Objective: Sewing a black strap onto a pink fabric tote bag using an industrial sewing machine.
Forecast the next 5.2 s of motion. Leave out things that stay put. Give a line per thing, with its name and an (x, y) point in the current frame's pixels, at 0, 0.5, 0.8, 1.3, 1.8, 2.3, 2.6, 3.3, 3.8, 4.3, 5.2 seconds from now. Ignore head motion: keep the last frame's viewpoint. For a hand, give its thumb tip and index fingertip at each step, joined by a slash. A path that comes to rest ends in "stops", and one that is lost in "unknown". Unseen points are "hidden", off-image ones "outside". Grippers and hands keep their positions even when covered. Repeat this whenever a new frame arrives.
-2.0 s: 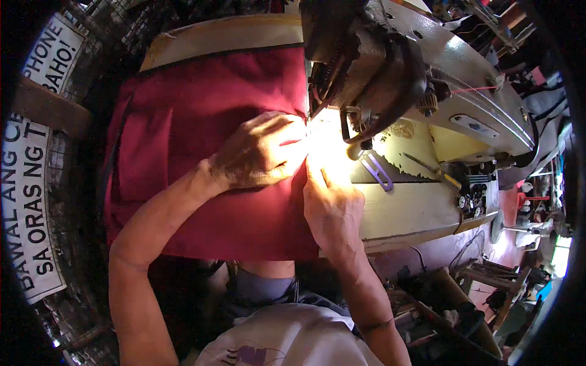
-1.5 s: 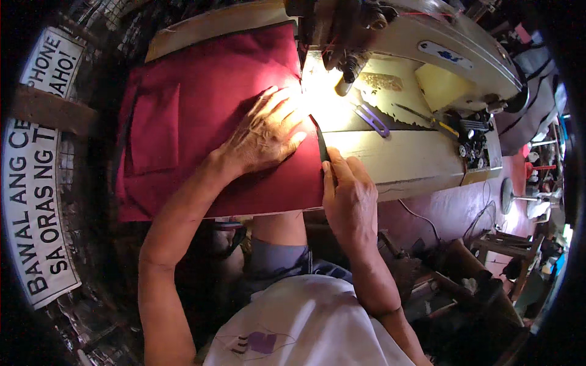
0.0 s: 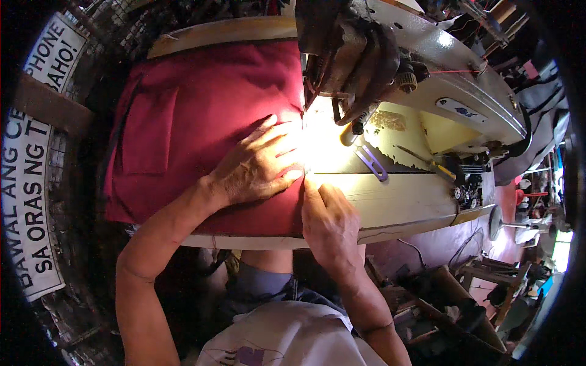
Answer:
pink fabric tote bag: (209, 133) (209, 131) (212, 134) (212, 135) (212, 139) (213, 136) (208, 134) (216, 103) (215, 103) (216, 103) (213, 95)
black strap: (305, 169) (314, 183) (319, 203) (311, 203) (309, 194) (309, 196) (310, 194) (306, 169) (311, 172) (309, 173) (304, 169)
left hand: (296, 172)/(302, 155) (297, 181)/(310, 159) (298, 182)/(310, 156) (300, 188)/(314, 164) (300, 188)/(314, 164) (298, 200)/(310, 180) (297, 210)/(309, 186) (295, 173)/(301, 157) (288, 157)/(299, 145) (289, 156)/(301, 145) (281, 161)/(299, 146)
right hand: (309, 200)/(308, 179) (316, 203)/(325, 177) (322, 223)/(334, 201) (312, 227)/(319, 206) (309, 229)/(314, 211) (311, 242)/(315, 210) (311, 240)/(314, 210) (308, 202)/(308, 174) (311, 188)/(318, 170) (307, 193)/(310, 184) (307, 198)/(308, 171)

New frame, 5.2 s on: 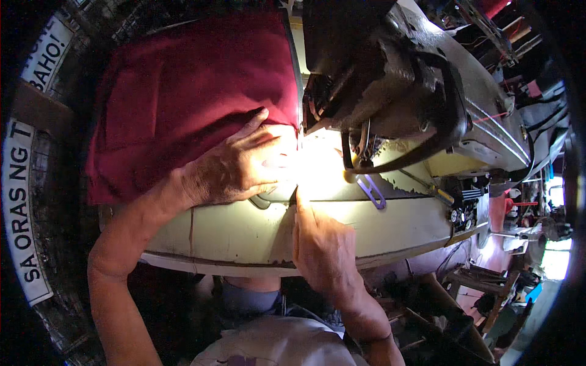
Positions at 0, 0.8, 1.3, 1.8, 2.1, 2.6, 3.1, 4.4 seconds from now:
pink fabric tote bag: (197, 105) (203, 86) (201, 88) (197, 89) (197, 87) (198, 94) (191, 94) (173, 180)
black strap: (296, 190) (290, 188) (308, 231) (308, 231) (308, 231) (308, 231) (308, 231) (304, 257)
purple thread snips: (371, 190) (371, 190) (383, 197) (408, 207) stops
left hand: (271, 183)/(292, 167) (280, 176)/(293, 159) (292, 201)/(301, 162) (295, 198)/(301, 158) (294, 197)/(298, 162) (294, 194)/(299, 163) (291, 189)/(303, 155) (221, 255)/(241, 215)
right hand: (298, 223)/(301, 195) (296, 202)/(299, 201) (387, 210)/(391, 190) (533, 132)/(536, 121) (533, 154)/(532, 144) (529, 150)/(529, 140) (510, 178)/(512, 168) (301, 178)/(301, 158)

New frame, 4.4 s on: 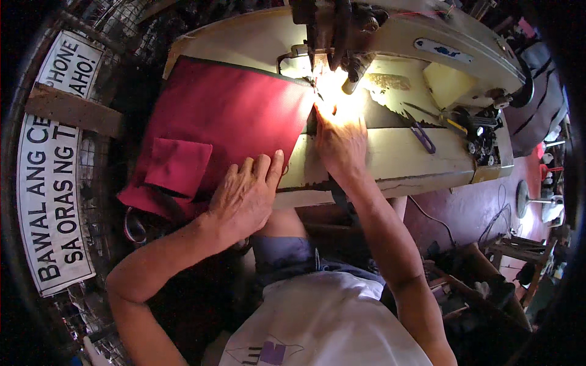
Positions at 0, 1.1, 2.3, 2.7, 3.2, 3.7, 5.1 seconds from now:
pink fabric tote bag: (220, 128) (261, 181) (253, 163) (259, 162) (259, 161) (260, 161) (251, 168)
black strap: (334, 188) (341, 175) (335, 166) (335, 166) (335, 166) (335, 166) (318, 126)
purple thread snips: (422, 136) (422, 136) hidden (370, 111) hidden hidden (375, 118)
left hand: (262, 191)/(276, 151) (311, 130)/(309, 121) (308, 126)/(313, 107) (306, 126)/(313, 106) (304, 128)/(313, 109) (305, 128)/(313, 110) (310, 120)/(315, 105)
right hand: (322, 119)/(319, 103) (330, 129)/(336, 124) (383, 132)/(388, 117) (380, 125)/(380, 100) (342, 118)/(347, 114) (338, 120)/(344, 119) (325, 134)/(319, 119)

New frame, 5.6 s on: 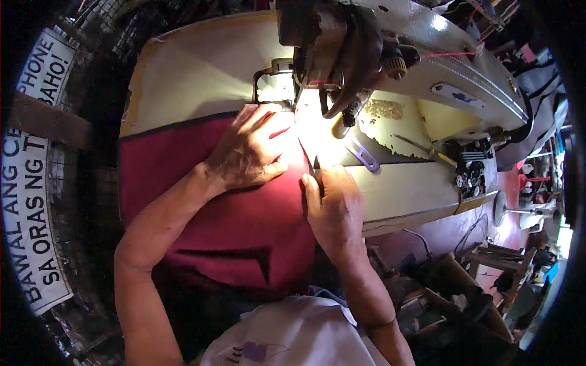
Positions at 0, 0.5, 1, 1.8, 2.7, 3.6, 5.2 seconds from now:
pink fabric tote bag: (220, 201) (222, 208) (222, 205) (219, 198) (217, 172) (217, 179) (216, 165)
black strap: (313, 167) (301, 168) (304, 163) (300, 160) (298, 135) (302, 163) (310, 170)
left hand: (287, 157)/(293, 131) (290, 167)/(297, 135) (287, 176)/(302, 148) (286, 179)/(300, 152) (281, 149)/(292, 132) (285, 183)/(293, 161) (271, 164)/(279, 142)
right hand: (306, 179)/(315, 166) (305, 183)/(307, 171) (311, 182)/(310, 166) (312, 197)/(303, 170) (307, 163)/(304, 141) (309, 190)/(307, 181) (309, 185)/(314, 173)

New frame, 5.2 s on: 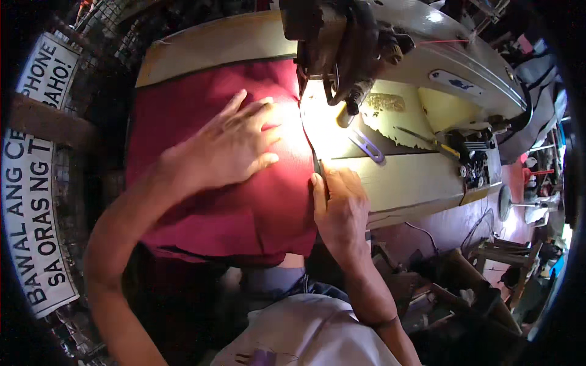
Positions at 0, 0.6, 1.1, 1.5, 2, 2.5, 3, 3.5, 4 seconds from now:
pink fabric tote bag: (224, 160) (223, 163) (223, 157) (220, 148) (219, 144) (221, 149) (226, 146) (220, 145) (218, 130)
black strap: (316, 163) (309, 162) (308, 161) (305, 141) (303, 134) (316, 160) (307, 157) (304, 157) (303, 142)
left hand: (278, 158)/(286, 136) (296, 178)/(299, 156) (299, 174)/(307, 150) (297, 154)/(304, 133) (292, 143)/(294, 130) (295, 190)/(295, 156) (295, 179)/(297, 149) (296, 176)/(305, 148) (292, 153)/(302, 128)
right hand: (316, 178)/(320, 166) (312, 180)/(314, 167) (314, 192)/(313, 170) (313, 170)/(310, 147) (310, 152)/(308, 130) (315, 174)/(321, 165) (312, 178)/(311, 166) (314, 186)/(310, 165) (311, 161)/(309, 147)

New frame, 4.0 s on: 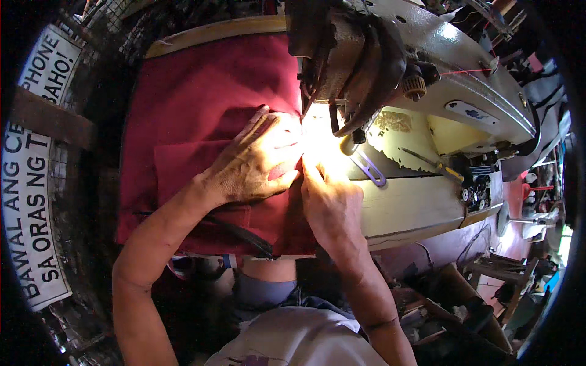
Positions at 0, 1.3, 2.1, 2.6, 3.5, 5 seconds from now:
pink fabric tote bag: (215, 142) (217, 144) (211, 121) (209, 130) stops
black strap: (303, 160) (307, 176) (303, 155) (321, 200) (314, 203) (310, 188)
left hand: (291, 170)/(303, 144) (292, 192)/(306, 163) (294, 158)/(301, 143) (286, 217)/(296, 195) (289, 175)/(289, 168) (290, 204)/(298, 193)
right hand: (310, 180)/(309, 165) (311, 208)/(308, 192) (311, 176)/(309, 164) (326, 216)/(341, 191) (319, 218)/(328, 199) (313, 229)/(314, 202)

